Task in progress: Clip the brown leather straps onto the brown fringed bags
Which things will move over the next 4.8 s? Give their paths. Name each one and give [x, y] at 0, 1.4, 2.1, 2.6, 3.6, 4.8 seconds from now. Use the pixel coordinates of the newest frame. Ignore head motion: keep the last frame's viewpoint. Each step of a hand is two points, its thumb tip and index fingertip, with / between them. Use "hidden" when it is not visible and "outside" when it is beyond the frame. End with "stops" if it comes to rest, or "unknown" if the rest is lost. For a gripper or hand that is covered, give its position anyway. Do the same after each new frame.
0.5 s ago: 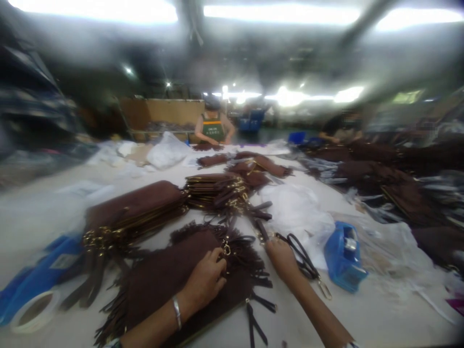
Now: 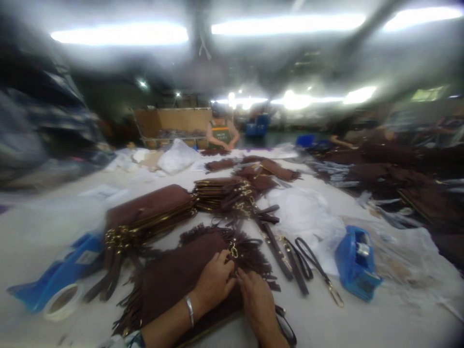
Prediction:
brown leather strap with gold clasp: [283, 324] [260, 327] [259, 321] [250, 319] [243, 311] [247, 245]
stack of brown fringed bags: [183, 278] [181, 281] [177, 277] [174, 274] [175, 273] [191, 266]
left hand: [231, 280]/[233, 276] [232, 282]/[235, 275] [224, 269]/[225, 267] [220, 261]/[219, 260] [219, 260]/[223, 248] [262, 263]/[264, 261]
right hand: [242, 283]/[236, 270] [240, 282]/[237, 285] [240, 273]/[235, 259] [235, 274]/[228, 258] [228, 261]/[225, 254] [277, 256]/[278, 258]

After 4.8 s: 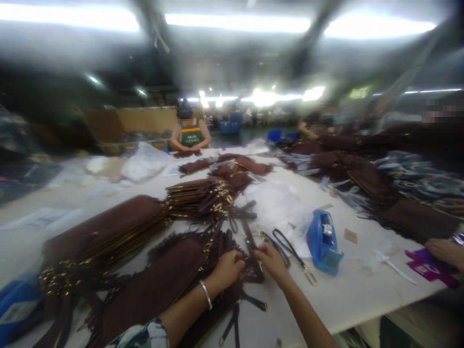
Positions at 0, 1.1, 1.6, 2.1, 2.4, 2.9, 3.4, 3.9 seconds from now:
brown leather strap with gold clasp: [267, 261] [253, 310] [259, 312] [264, 315] [268, 316] [263, 308] [291, 341] [282, 303]
stack of brown fringed bags: [165, 285] [154, 312] [155, 307] [155, 303] [155, 301] [157, 296] [169, 281] [172, 278]
left hand: [243, 262]/[245, 259] [244, 302]/[249, 312] unknown
right hand: [257, 251]/[258, 252] [256, 310]/[255, 324] [260, 334]/[254, 327] unknown

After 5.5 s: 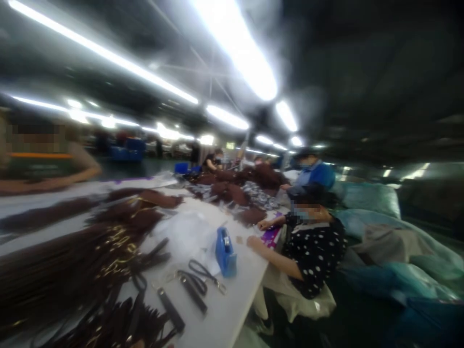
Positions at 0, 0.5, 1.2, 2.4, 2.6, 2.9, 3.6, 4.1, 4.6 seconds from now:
brown leather strap with gold clasp: [170, 309] [170, 309] [170, 309] [170, 309] [170, 309] [170, 309] [166, 289] [187, 280] [186, 307]
stack of brown fringed bags: [102, 333] outside outside outside outside outside outside outside outside

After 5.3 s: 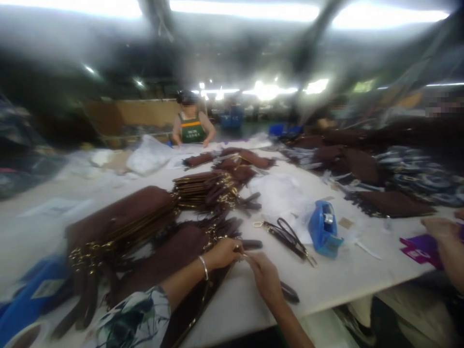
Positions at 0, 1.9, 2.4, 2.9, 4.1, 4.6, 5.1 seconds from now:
brown leather strap with gold clasp: [286, 290] hidden [242, 259] [241, 261] [266, 290] [264, 285] [263, 284]
stack of brown fringed bags: [170, 266] [182, 249] [176, 256] [179, 253] [188, 248] stops
left hand: [243, 259]/[243, 257] [243, 254]/[242, 261] [233, 253]/[235, 257] [232, 255]/[234, 256] [228, 257]/[233, 247] [227, 248]/[233, 243] [231, 245]/[235, 246]

